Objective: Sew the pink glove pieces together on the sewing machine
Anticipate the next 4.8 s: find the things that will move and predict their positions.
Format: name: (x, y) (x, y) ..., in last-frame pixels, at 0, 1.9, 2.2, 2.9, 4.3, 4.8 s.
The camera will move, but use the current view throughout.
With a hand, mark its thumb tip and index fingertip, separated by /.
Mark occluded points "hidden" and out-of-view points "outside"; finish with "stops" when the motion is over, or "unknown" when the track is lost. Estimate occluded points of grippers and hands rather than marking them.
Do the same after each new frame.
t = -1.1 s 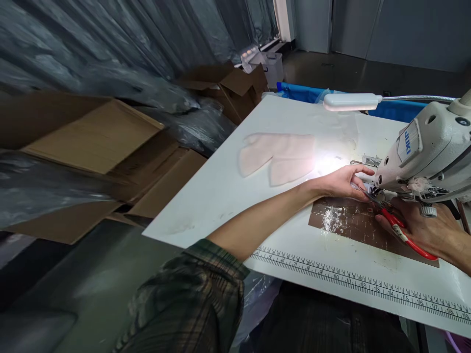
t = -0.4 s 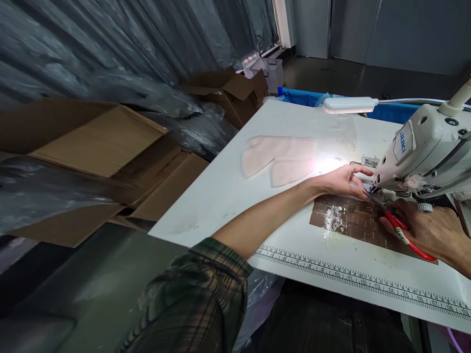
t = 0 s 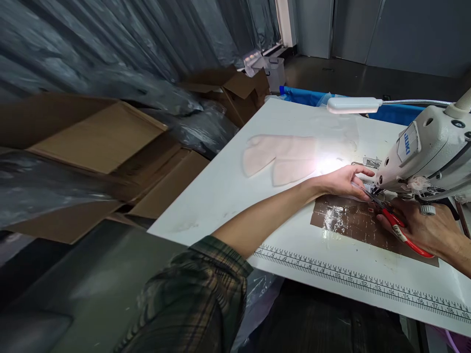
sheer pink glove piece: (363, 187) (349, 136) (344, 137) (355, 132) stops
sheer pink glove piece: hidden hidden hidden hidden (288, 158) (279, 154)
left hand: (369, 201)/(375, 177) (343, 139)/(343, 140) (332, 143)/(335, 142) (318, 136)/(318, 127) (284, 156)/(278, 160) (239, 131)/(237, 125)

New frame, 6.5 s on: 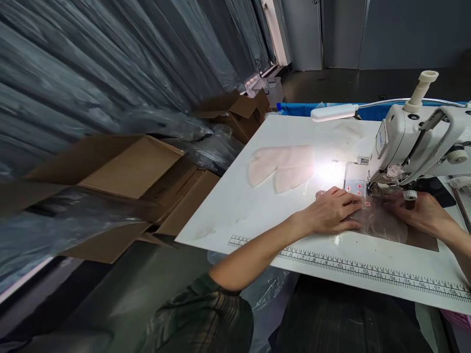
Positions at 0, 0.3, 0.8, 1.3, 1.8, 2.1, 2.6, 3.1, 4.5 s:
sheer pink glove piece: (377, 216) (373, 216) (373, 216) (354, 211) (356, 210) (354, 210) (358, 214) stops
left hand: (360, 227)/(362, 212) (362, 222)/(360, 215) (361, 208)/(359, 204) (346, 213)/(345, 196) (347, 203)/(341, 189) (343, 198)/(339, 188) (348, 238)/(349, 239) (353, 237)/(354, 243) (353, 238)/(353, 242)
right hand: (384, 203)/(394, 211) (376, 212)/(381, 213) (377, 206)/(381, 208) (366, 203)/(361, 200) (373, 210)/(361, 200) (375, 214)/(361, 205) (374, 213)/(362, 204) (374, 213)/(362, 205) (378, 222)/(363, 218)

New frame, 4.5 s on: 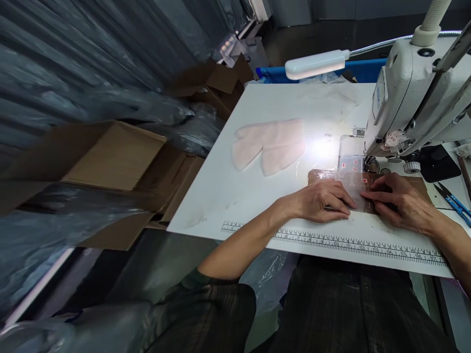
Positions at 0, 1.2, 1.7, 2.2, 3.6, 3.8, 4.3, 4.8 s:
sheer pink glove piece: (355, 190) (354, 185) (353, 184) (354, 184) (358, 179) stops
left hand: (348, 216)/(348, 221) (359, 181)/(362, 165) (359, 182)/(363, 167) (362, 181)/(361, 167) (355, 170)/(355, 164) (352, 165)/(350, 167) (354, 194)/(357, 196) (358, 191)/(359, 195)
right hand: (375, 199)/(359, 195) (370, 192)/(359, 184) (373, 193)/(359, 185) (374, 192)/(360, 185) (385, 180)/(373, 174) (385, 179)/(374, 174) (377, 188)/(362, 179) (375, 189)/(362, 180)

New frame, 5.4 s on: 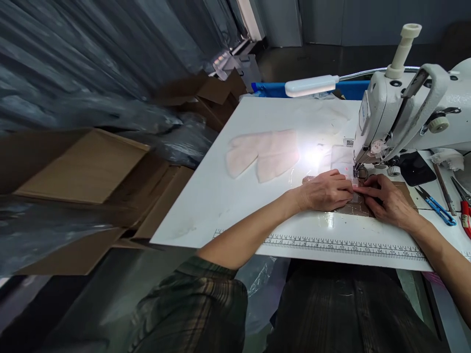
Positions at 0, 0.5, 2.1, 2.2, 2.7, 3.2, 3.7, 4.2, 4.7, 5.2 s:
sheer pink glove piece: (350, 177) (346, 170) (341, 158) (340, 158) (337, 153) (335, 153) (332, 146) (336, 143) (325, 140) (337, 150)
left hand: (349, 195)/(348, 200) (347, 198)/(346, 197) (347, 191)/(351, 175) (347, 190)/(351, 175) (348, 188)/(351, 158) (350, 185)/(345, 162) (329, 142)/(335, 141) (330, 135)/(345, 139) (320, 128)/(323, 131) (339, 152)/(339, 152)
right hand: (366, 195)/(352, 189) (363, 191)/(351, 182) (374, 170)/(376, 183) (374, 169)/(377, 183) (373, 175)/(373, 178) (373, 180)/(370, 180) (373, 180)/(368, 181) (372, 178)/(372, 186) (372, 177)/(369, 178) (374, 178)/(369, 178)

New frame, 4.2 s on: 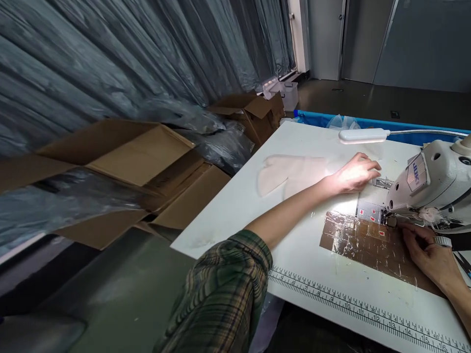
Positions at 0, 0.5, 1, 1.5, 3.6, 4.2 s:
red-handled scissors: hidden hidden hidden hidden (436, 275) (409, 255)
sheer pink glove piece: (366, 181) (355, 176) (367, 189) (369, 205) (372, 213) (369, 209)
left hand: (362, 173)/(376, 179) (353, 164)/(354, 166) (369, 192)/(368, 190) (374, 211)/(370, 203) (377, 226)/(378, 205) (377, 220)/(379, 198)
right hand: (404, 229)/(401, 238) (404, 229)/(399, 227) (406, 230)/(398, 227) (406, 231)/(397, 234) (442, 278)/(427, 248) (392, 247)/(405, 240)

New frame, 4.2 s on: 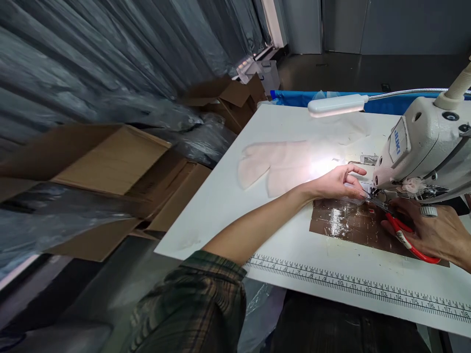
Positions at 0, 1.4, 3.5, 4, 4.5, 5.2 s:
sheer pink glove piece: (356, 188) (355, 188) (345, 190) (344, 198) (346, 191) (340, 186)
left hand: (364, 199)/(367, 176) (360, 196)/(366, 173) (353, 197)/(358, 173) (359, 196)/(361, 178) (354, 187)/(354, 174) (344, 184)/(350, 167)

